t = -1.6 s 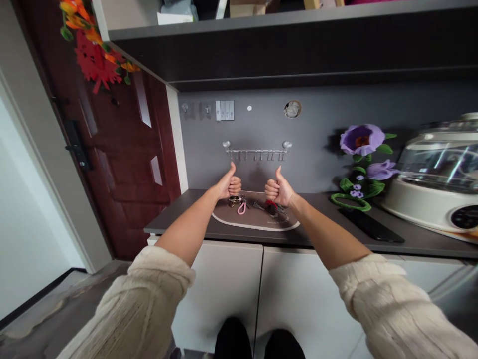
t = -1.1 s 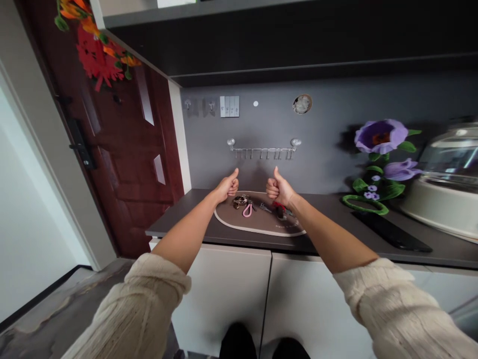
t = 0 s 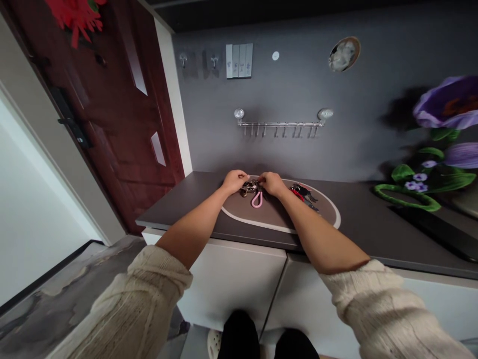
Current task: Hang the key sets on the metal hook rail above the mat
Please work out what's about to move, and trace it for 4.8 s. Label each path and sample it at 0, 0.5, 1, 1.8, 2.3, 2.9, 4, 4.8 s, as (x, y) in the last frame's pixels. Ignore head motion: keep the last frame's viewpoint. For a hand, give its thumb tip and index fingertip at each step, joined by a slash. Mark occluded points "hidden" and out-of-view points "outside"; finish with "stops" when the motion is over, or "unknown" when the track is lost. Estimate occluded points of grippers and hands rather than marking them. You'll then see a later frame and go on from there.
key set with brown tag: (250, 187) (252, 185) (249, 182) (245, 182) (245, 174) (249, 176) (243, 147) (244, 150)
left hand: (250, 177)/(249, 179) (246, 173)/(247, 174) (248, 170)/(249, 168) (247, 169)/(248, 170) (244, 159)/(244, 160) (247, 163)/(248, 161) (230, 161)/(234, 165) (229, 164)/(233, 165)
right hand: (261, 184)/(257, 182) (261, 178)/(257, 177) (257, 172)/(255, 171) (252, 173)/(251, 169) (251, 163)/(250, 165) (256, 162)/(256, 164) (249, 137)/(247, 136) (249, 142)/(249, 143)

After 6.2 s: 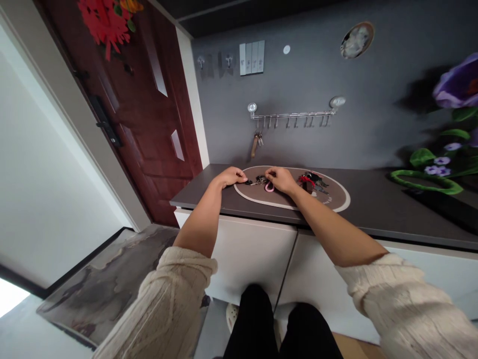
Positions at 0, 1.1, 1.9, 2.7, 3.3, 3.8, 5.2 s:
black-headed key set: (249, 182) (257, 174) (268, 165) (266, 134) (265, 135) stops
left hand: (248, 181)/(247, 181) (257, 169)/(255, 170) (261, 150)/(260, 157) (258, 162)/(259, 166) (258, 162)/(258, 166) (260, 164)/(260, 166) (261, 173)/(262, 175)
right hand: (267, 175)/(264, 177) (259, 172)/(259, 173) (273, 160)/(272, 162) (270, 130)/(270, 127) unknown

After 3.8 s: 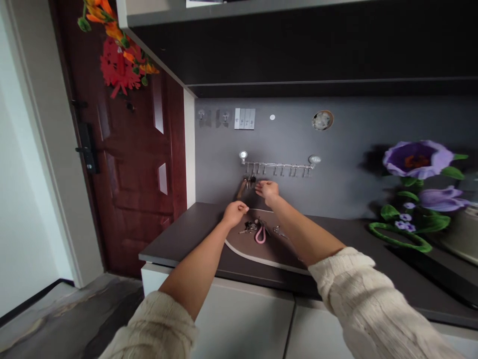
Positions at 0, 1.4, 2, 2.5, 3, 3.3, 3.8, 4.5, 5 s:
black-headed key set: (252, 226) (252, 226) (249, 220) (253, 218) (255, 218) (257, 217) (260, 202) (258, 179) (258, 180)
left hand: (248, 209)/(248, 210) (250, 219)/(250, 221) (248, 210)/(249, 212) (252, 208)/(252, 209) (254, 209)/(252, 210) (252, 209)/(252, 211) (252, 213)/(252, 216) stops
right hand: (261, 183)/(260, 182) (259, 220)/(257, 221) (259, 219)/(256, 219) (255, 213)/(253, 214) (258, 211)/(257, 211) (261, 210)/(260, 211) (263, 193)/(262, 196) (262, 174)/(261, 173) (261, 174)/(259, 174)

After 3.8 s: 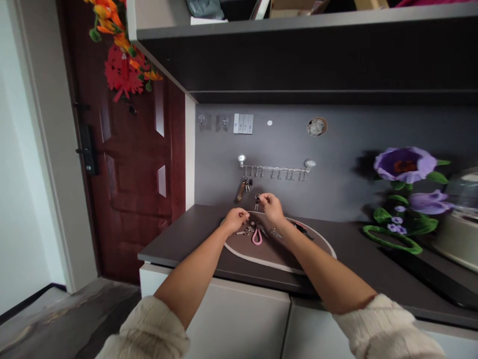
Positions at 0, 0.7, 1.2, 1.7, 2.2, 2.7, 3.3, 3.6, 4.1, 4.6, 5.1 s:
black-headed key set: (258, 203) (256, 182) stops
silver key set: (244, 231) (244, 231) (244, 231) (244, 231) (244, 231) (244, 231) (246, 230) (247, 224) (250, 221) (252, 221) (257, 221)
left hand: (250, 215)/(250, 218) (249, 215)/(250, 217) (249, 214)/(250, 218) (249, 215)/(249, 217) (251, 221)/(250, 220) (249, 234)/(254, 226) (246, 224)/(248, 223) (245, 215)/(246, 215) (244, 212)/(246, 210) (243, 211)/(245, 209) (251, 218)/(251, 216)
right hand: (261, 196)/(260, 198) (259, 177)/(259, 176) (258, 177)/(257, 177) unknown

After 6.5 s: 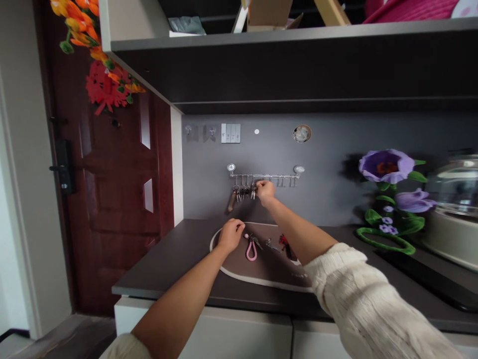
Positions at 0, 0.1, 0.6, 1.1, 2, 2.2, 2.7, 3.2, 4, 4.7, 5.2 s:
key set with pink loop: (252, 248) (252, 248) (252, 248) (252, 248) (252, 248) (252, 248) (249, 244) (251, 241) (247, 236) (249, 234) (262, 223)
left hand: (243, 225)/(245, 228) (243, 225)/(245, 228) (242, 225)/(244, 228) (240, 227)/(242, 228) (249, 234)/(248, 235) (251, 234)/(247, 234) (246, 230)/(248, 233) (245, 221)/(245, 223) (243, 219)/(244, 217) (248, 220)/(248, 221) (249, 219)/(249, 224)

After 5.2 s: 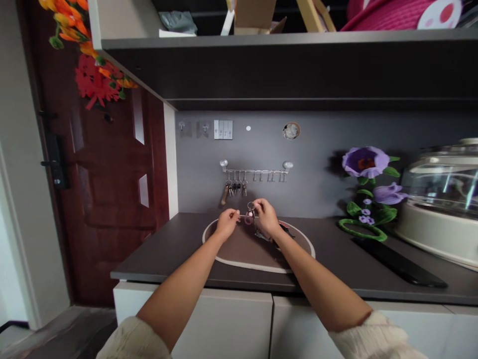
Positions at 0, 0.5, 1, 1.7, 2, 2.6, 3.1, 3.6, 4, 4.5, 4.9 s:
key set with pink loop: (250, 214) (251, 196) (253, 189) (251, 192) stops
left hand: (240, 211)/(240, 216) (242, 214)/(242, 220) (242, 215)/(242, 220) (242, 215)/(242, 220) (242, 217)/(243, 222) (251, 224)/(252, 225) (257, 232)/(255, 231) (255, 230)/(256, 232) (254, 226)/(254, 227) (252, 221)/(254, 220) (254, 220)/(255, 220)
right hand: (256, 203)/(254, 206) (259, 186)/(258, 187) (260, 179)/(256, 179) (260, 184)/(256, 183) (262, 186)/(257, 184) (263, 213)/(260, 209) (263, 227)/(259, 225) (262, 229)/(259, 227) (261, 230)/(258, 228) (257, 225)/(256, 226) (258, 222)/(257, 223)

